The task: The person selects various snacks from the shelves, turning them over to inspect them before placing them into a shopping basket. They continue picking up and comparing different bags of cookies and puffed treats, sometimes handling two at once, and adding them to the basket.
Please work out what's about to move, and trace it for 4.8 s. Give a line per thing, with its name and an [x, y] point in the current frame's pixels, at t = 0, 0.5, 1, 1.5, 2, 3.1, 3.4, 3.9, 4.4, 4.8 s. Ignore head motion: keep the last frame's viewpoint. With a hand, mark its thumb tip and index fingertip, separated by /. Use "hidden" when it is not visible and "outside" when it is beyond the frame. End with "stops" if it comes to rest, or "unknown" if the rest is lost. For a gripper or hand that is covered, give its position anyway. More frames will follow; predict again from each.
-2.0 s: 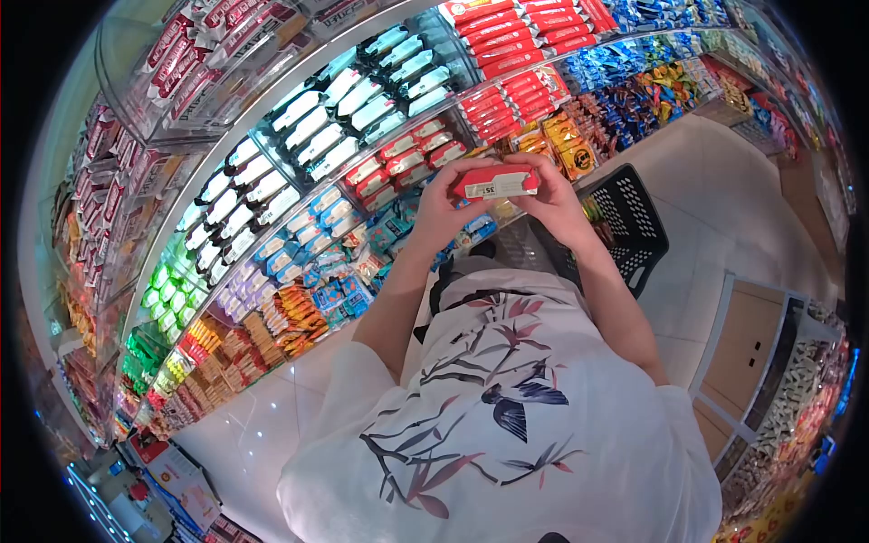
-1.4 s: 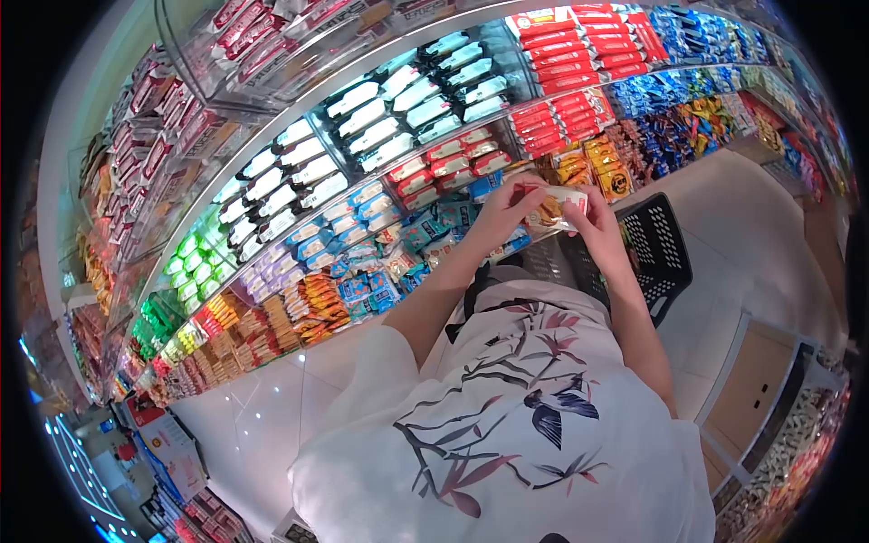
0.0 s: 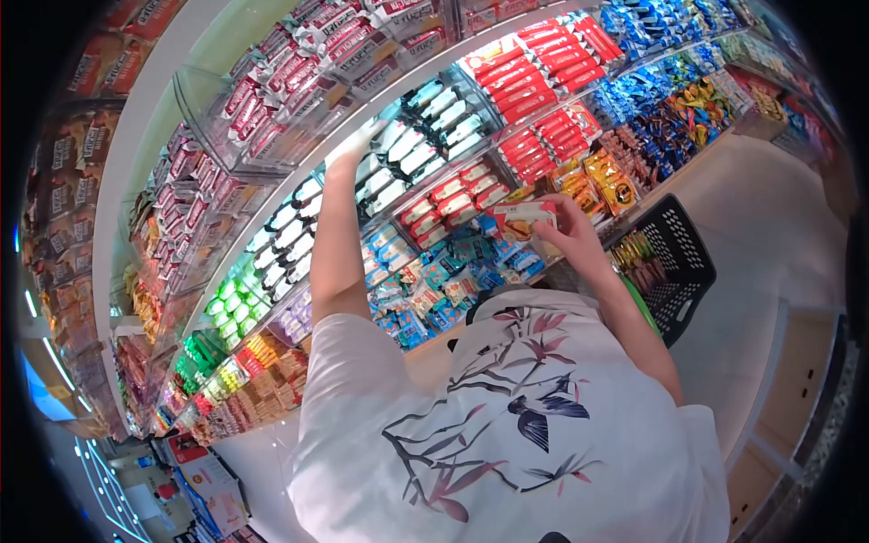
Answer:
red and white cookie pack: [523, 220] [545, 204] [560, 207] [559, 212] [562, 206] [565, 214] [566, 212] [573, 215] stops
dark brown and white cookie pack: [369, 137] [496, 197] [530, 211] [533, 210] [517, 218] [521, 215] [522, 215] [525, 219] [514, 214] [522, 211]
left hand: [390, 122]/[363, 114] [471, 171]/[510, 174] [525, 206]/[526, 189] [524, 200]/[527, 186] [496, 193]/[530, 192] [494, 187]/[534, 192] [495, 188]/[536, 199] [500, 188]/[539, 198] [499, 188]/[527, 189] [503, 189]/[539, 189]
right hand: [537, 225]/[540, 205] [562, 189]/[551, 176] [576, 187]/[543, 186] [567, 198]/[548, 188] [586, 194]/[551, 187] [574, 199]/[558, 189] [579, 198]/[554, 197] [591, 197]/[554, 189] stops

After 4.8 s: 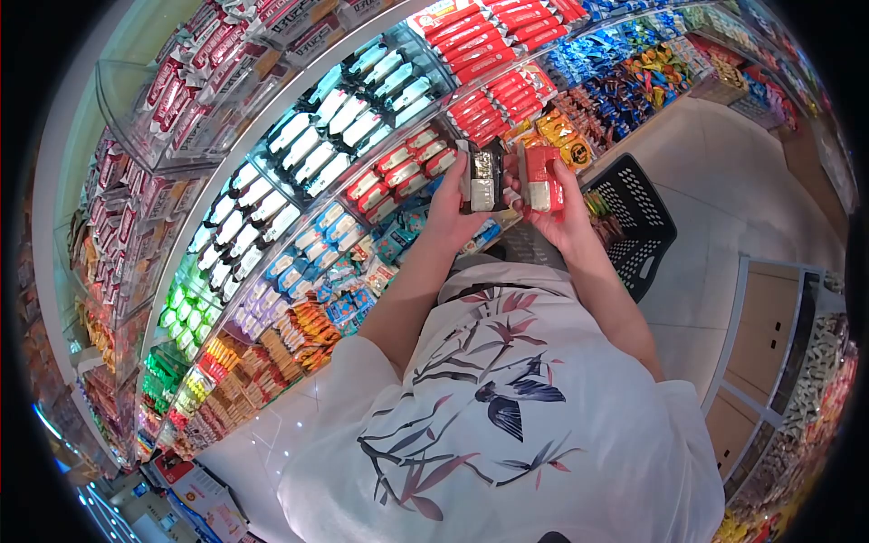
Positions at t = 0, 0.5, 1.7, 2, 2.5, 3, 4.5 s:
red and white cookie pack: [542, 179] [530, 180] [682, 287] [679, 268] [605, 233] [572, 246] [577, 241]
dark brown and white cookie pack: [482, 178] [487, 178] [673, 268] [673, 251] [611, 226] [578, 238] hidden
left hand: [460, 154]/[500, 152] [479, 164]/[494, 154] [675, 277]/[664, 254] [664, 264]/[657, 240] [646, 251]/[634, 250] [648, 253]/[636, 251] [660, 249]/[638, 250]
right hand: [561, 158]/[517, 150] [534, 166]/[524, 153] [691, 282]/[680, 267] [687, 262]/[677, 249] [603, 231]/[604, 224] [579, 243]/[582, 237] [580, 245]/[585, 236]

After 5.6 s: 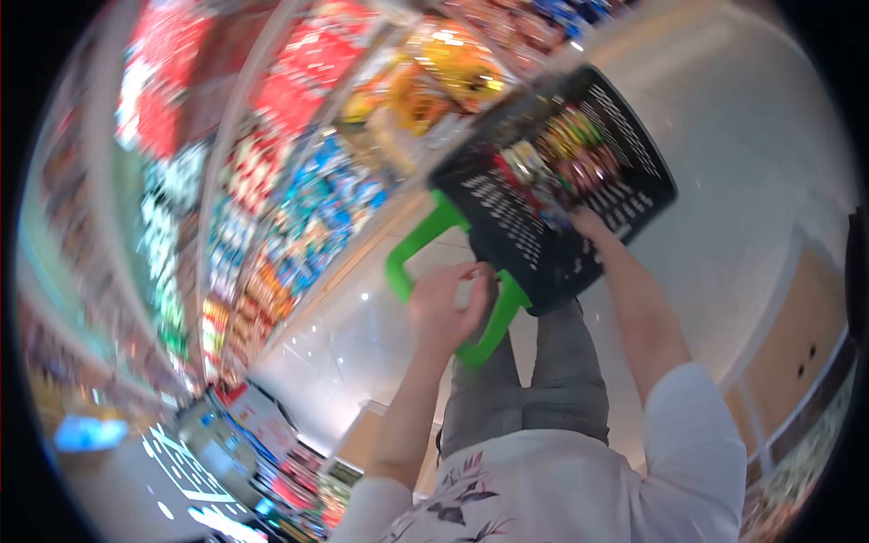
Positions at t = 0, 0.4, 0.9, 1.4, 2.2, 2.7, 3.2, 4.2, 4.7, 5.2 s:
black shopping basket with green handle: [550, 183] [555, 200] [529, 207] [505, 218] [421, 265] [417, 262] [413, 261] [420, 266] stops
cream snack bag with red label: hidden hidden hidden [292, 250] [292, 250] [292, 250] [295, 244] [276, 300] [315, 320] [297, 319]
teal snack bag: hidden hidden hidden [293, 219] [293, 219] [293, 219] [293, 219] [293, 219] [300, 212] [266, 253]
left hand: [478, 281]/[474, 270] [475, 302]/[464, 299] [352, 296]/[362, 285] [344, 279]/[349, 277] [309, 300]/[310, 292] [305, 261]/[304, 269] [297, 251]/[285, 240] [261, 305]/[271, 296] [305, 223]/[293, 208] [268, 260]/[273, 251]
right hand: [564, 214]/[570, 212] [555, 265]/[548, 276] [447, 286]/[458, 274] [412, 285]/[432, 289] [343, 347]/[366, 341] [354, 351]/[369, 345] [350, 351]/[362, 345] [271, 301]/[282, 291] [308, 323]/[320, 316] [292, 319]/[299, 313]

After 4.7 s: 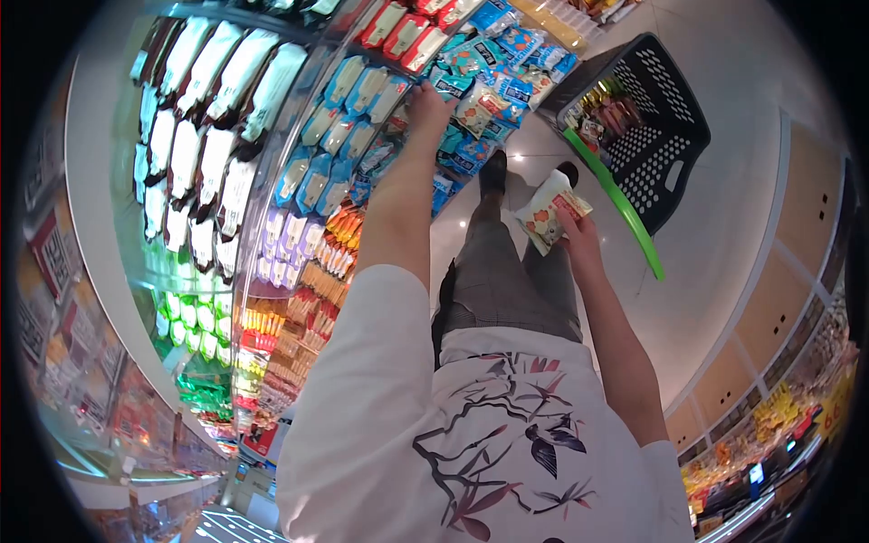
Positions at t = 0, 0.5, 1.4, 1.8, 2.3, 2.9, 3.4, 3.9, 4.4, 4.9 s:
cream snack bag with red label: [553, 212] [550, 206] [547, 209] [534, 223] [548, 224] [550, 229] [548, 228] [551, 225] stops
teal snack bag: [447, 87] [452, 116] [502, 179] [528, 188] [531, 209] [532, 215] [536, 210] [537, 197] stops
left hand: [456, 103]/[427, 87] [466, 122]/[457, 118] [474, 156]/[484, 143] [526, 188]/[537, 194] [487, 181]/[484, 190] [498, 126]/[471, 92] [479, 83]/[453, 68] [496, 79]/[482, 57] [526, 106]/[530, 75] [497, 118]/[470, 88]
right hand: [562, 209]/[561, 203] [565, 196]/[550, 195] [567, 191]/[547, 185] [543, 196]/[556, 183] [539, 219]/[550, 206] [539, 224]/[549, 211] [540, 224]/[550, 212] [545, 223]/[547, 211] stops

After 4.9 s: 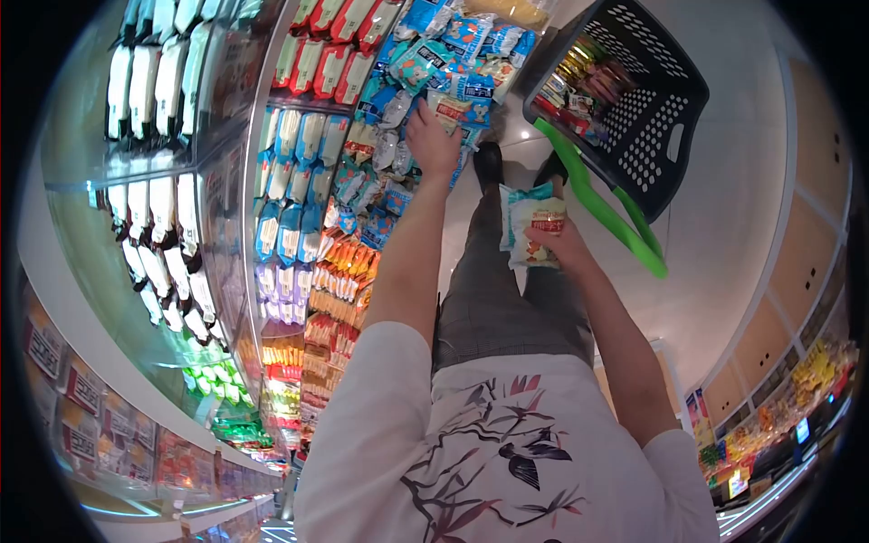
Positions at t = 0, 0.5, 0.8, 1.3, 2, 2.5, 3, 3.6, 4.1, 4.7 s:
cream snack bag with red label: [538, 231] [526, 238] [534, 239] [535, 232] [517, 240] [516, 242] [521, 241] [570, 254] [565, 275] [735, 290]
teal snack bag: [516, 210] [505, 217] [515, 220] [514, 217] [493, 226] [492, 227] [496, 224] [536, 243] [528, 254] [720, 277]
blue snack bag with koala picture: [406, 207] [406, 207] [406, 207] [406, 207] [406, 207] [406, 207] [414, 211] [445, 213] [493, 258] [703, 261]
cream snack bag with red label: [451, 111] [478, 74] [497, 44] [490, 55] stops
left hand: [458, 124]/[421, 100] [482, 98]/[449, 65] [498, 65]/[469, 33] [478, 123]/[446, 102] [393, 235]/[362, 224] [401, 218]/[401, 193] [405, 211]/[404, 192] [423, 215]/[438, 192] [449, 260]/[498, 218] [706, 320]/[708, 260]
right hand: [528, 234]/[532, 219] [515, 241]/[521, 225] [522, 241]/[527, 227] [524, 233]/[527, 221] [506, 243]/[510, 228] [505, 246]/[509, 230] [512, 240]/[510, 229] [575, 233]/[533, 233] [571, 278]/[568, 222] [747, 277]/[729, 251]

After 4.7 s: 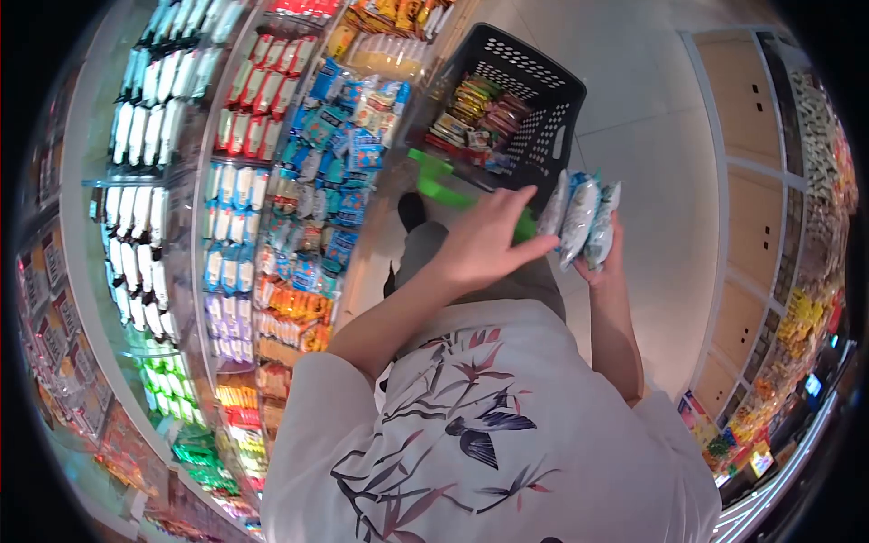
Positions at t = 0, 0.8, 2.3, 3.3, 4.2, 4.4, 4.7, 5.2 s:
cream snack bag with red label: [603, 224] [508, 99] [449, 121] [442, 123] [479, 94] [468, 96] [466, 93] [477, 80]
teal snack bag: [580, 219] [498, 92] [443, 115] [446, 105] [464, 87] [468, 83] [473, 78] [486, 77]
blue snack bag with koala picture: [555, 210] [495, 84] hidden [449, 103] [467, 85] [471, 80] [477, 75] [491, 74]
left hand: [544, 243]/[526, 192] [508, 168]/[498, 161] [511, 152]/[502, 156] [516, 155]/[508, 157] [511, 152]/[505, 154] [510, 148]/[505, 152] [513, 147]/[510, 155] [514, 147]/[515, 140]
right hand: [611, 207]/[579, 190] [500, 97]/[495, 101] [451, 131]/[453, 117] [443, 132]/[450, 110] [473, 95]/[481, 83] [465, 99]/[474, 87] [470, 87]/[480, 71] [511, 114]/[513, 111]

